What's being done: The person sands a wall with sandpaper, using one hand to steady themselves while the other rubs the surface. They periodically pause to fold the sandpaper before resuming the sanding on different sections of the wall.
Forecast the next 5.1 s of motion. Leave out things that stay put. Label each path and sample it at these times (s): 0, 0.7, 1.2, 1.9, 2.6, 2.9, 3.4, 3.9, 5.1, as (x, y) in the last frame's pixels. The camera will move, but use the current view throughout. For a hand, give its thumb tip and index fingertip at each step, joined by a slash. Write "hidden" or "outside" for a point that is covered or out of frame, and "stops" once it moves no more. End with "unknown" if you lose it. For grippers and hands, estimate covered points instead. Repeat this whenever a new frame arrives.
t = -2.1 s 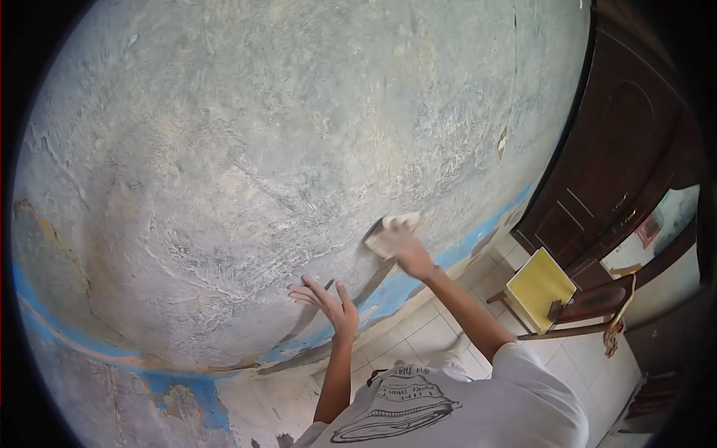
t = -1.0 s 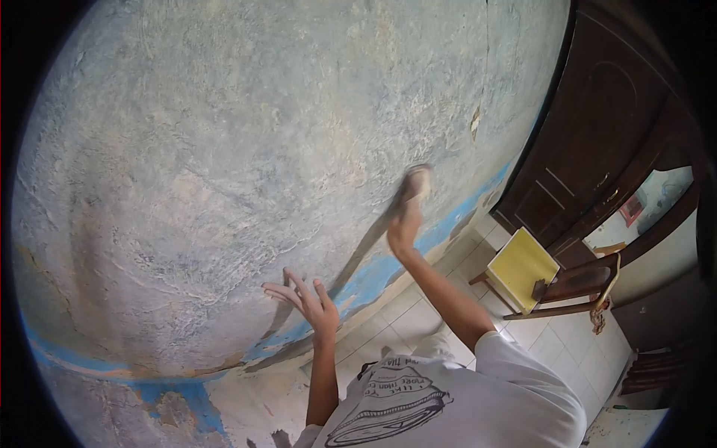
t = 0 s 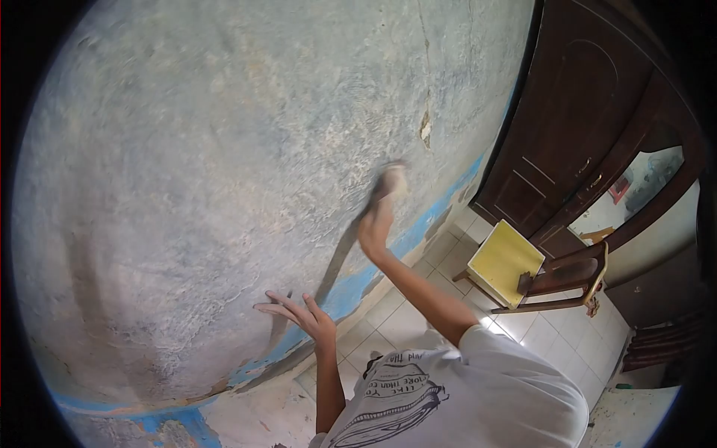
folded reddish-brown sandpaper: (393, 181) (424, 166) (389, 185) (420, 162) (478, 121) (470, 104) (477, 103) (462, 105) (387, 292)
left hand: (305, 294)/(268, 293) (326, 280)/(287, 285) (329, 282)/(293, 286) (338, 262)/(300, 267) (376, 219)/(336, 218) (379, 206)/(339, 209) (371, 211)/(336, 212) unknown
right hand: (371, 205)/(384, 178) (405, 186)/(404, 169) (396, 195)/(396, 172) (403, 191)/(402, 163) (464, 139)/(472, 120) (463, 128)/(471, 99) (460, 130)/(467, 100) (459, 132)/(457, 105) (400, 275)/(394, 277)

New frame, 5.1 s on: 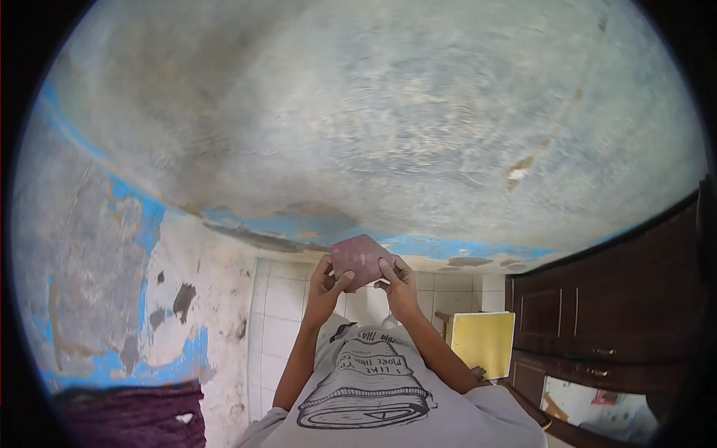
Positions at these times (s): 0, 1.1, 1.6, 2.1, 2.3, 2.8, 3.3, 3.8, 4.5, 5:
folded reddish-brown sandpaper: (360, 261) (214, 178) (184, 167) (186, 161) (180, 160) (185, 164) (212, 180) (216, 182) (216, 227) (242, 245)
left hand: (351, 275)/(346, 260) (236, 183)/(212, 169) (201, 157)/(183, 150) (207, 158)/(185, 153) (198, 150)/(180, 146) (199, 158)/(186, 152) (228, 172)/(211, 169) (232, 169)/(211, 170) (212, 220)/(217, 211) (233, 248)/(233, 242)
right hand: (383, 261)/(378, 257) (291, 219)/(290, 215) (300, 183)/(302, 168) unknown

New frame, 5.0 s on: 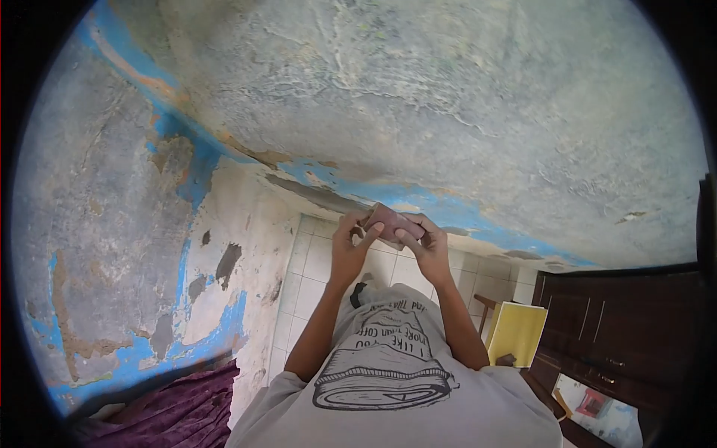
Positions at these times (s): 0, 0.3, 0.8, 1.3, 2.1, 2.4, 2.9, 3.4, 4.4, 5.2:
folded reddish-brown sandpaper: (391, 225) (418, 223) (429, 246) (365, 198) (377, 132) (368, 130) (391, 137) (357, 128) (372, 130) (380, 136)
left hand: (378, 227)/(374, 218) (399, 232)/(389, 237) (419, 257)/(401, 267) (355, 209)/(341, 220) (300, 130)/(271, 101) (318, 137)/(283, 103) (325, 137)/(285, 104) (329, 140)/(284, 105) (337, 141)/(286, 107) (338, 143)/(290, 109)
right hand: (397, 235)/(399, 216) (425, 221)/(425, 212) (439, 240)/(434, 235) (376, 191)/(381, 186) (378, 142)/(366, 112) (367, 134)/(355, 107) (387, 141)/(377, 111) (353, 131)/(340, 104) (358, 126)/(349, 108) (368, 140)/(360, 106)

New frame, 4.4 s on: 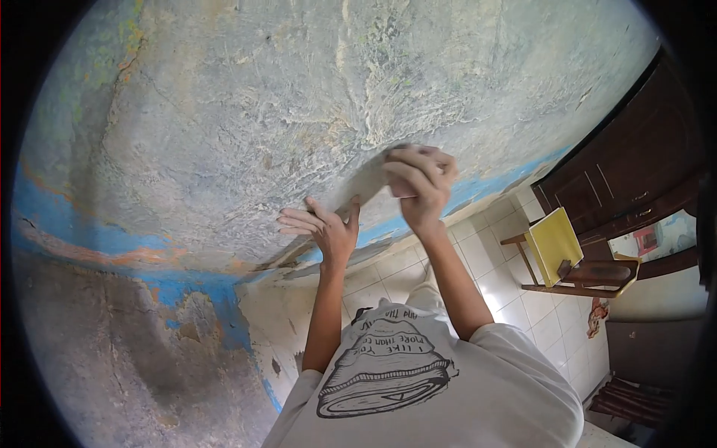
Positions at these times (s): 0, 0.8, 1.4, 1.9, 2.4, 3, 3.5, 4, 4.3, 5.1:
folded reddish-brown sandpaper: (414, 171) (417, 172) (401, 175) (395, 176) (426, 171) (417, 170) (408, 169) (401, 173) (396, 180) (394, 174)
left hand: (359, 201)/(301, 199) (357, 203)/(304, 199) (356, 202)/(307, 197) (357, 201)/(307, 195) (357, 204)/(308, 196) (355, 212)/(312, 200) (354, 213)/(313, 199) (355, 213)/(311, 200) (344, 222)/(312, 206) (342, 221)/(310, 206)
right hand: (394, 175)/(385, 164) (403, 182)/(390, 157) (386, 181)/(374, 159) (388, 182)/(374, 163) (414, 176)/(401, 156) (408, 161)/(417, 158) (399, 157)/(408, 156) (399, 161)/(402, 159) (399, 164)/(400, 162) (402, 160)/(397, 161)

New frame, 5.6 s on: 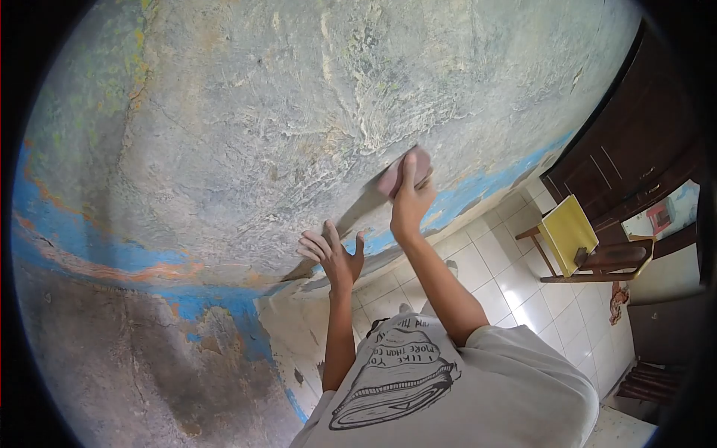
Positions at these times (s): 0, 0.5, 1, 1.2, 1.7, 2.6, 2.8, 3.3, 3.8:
folded reddish-brown sandpaper: (404, 171) (382, 187) (380, 185) (398, 174) (395, 174) (394, 188) (400, 191) (410, 169) (411, 168)
left hand: (361, 235)/(323, 220) (361, 235)/(326, 221) (361, 236)/(327, 220) (360, 236)/(326, 221) (360, 236)/(325, 220) (367, 234)/(325, 221) (370, 236)/(327, 224) (377, 229)/(328, 224) (383, 227)/(334, 225)
right hand: (410, 158)/(400, 167) (393, 168)/(385, 177) (393, 166)/(382, 178) (408, 160)/(394, 170) (406, 158)/(394, 164) (400, 171)/(393, 173) (401, 174)/(400, 176) (399, 158)/(409, 157) (395, 162)/(413, 164)

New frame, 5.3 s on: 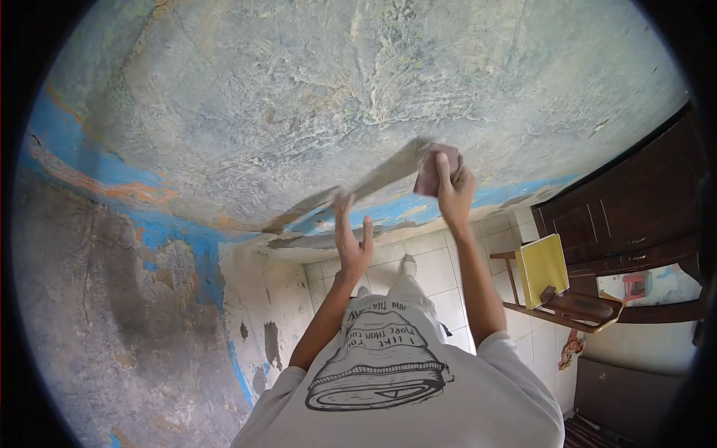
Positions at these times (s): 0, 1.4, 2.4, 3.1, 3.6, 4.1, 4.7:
folded reddish-brown sandpaper: (437, 170) (348, 168) (365, 162) (366, 169) stops
left hand: (367, 215)/(350, 194) (362, 163)/(346, 160) (382, 145)/(360, 155) (379, 149)/(360, 159) (380, 145)/(365, 156) (377, 147)/(360, 157) (378, 151)/(359, 159)
right hand: (438, 156)/(435, 170) (411, 170)/(407, 176) (450, 162)/(441, 170) (446, 156)/(474, 133) (442, 158)/(470, 132) stops

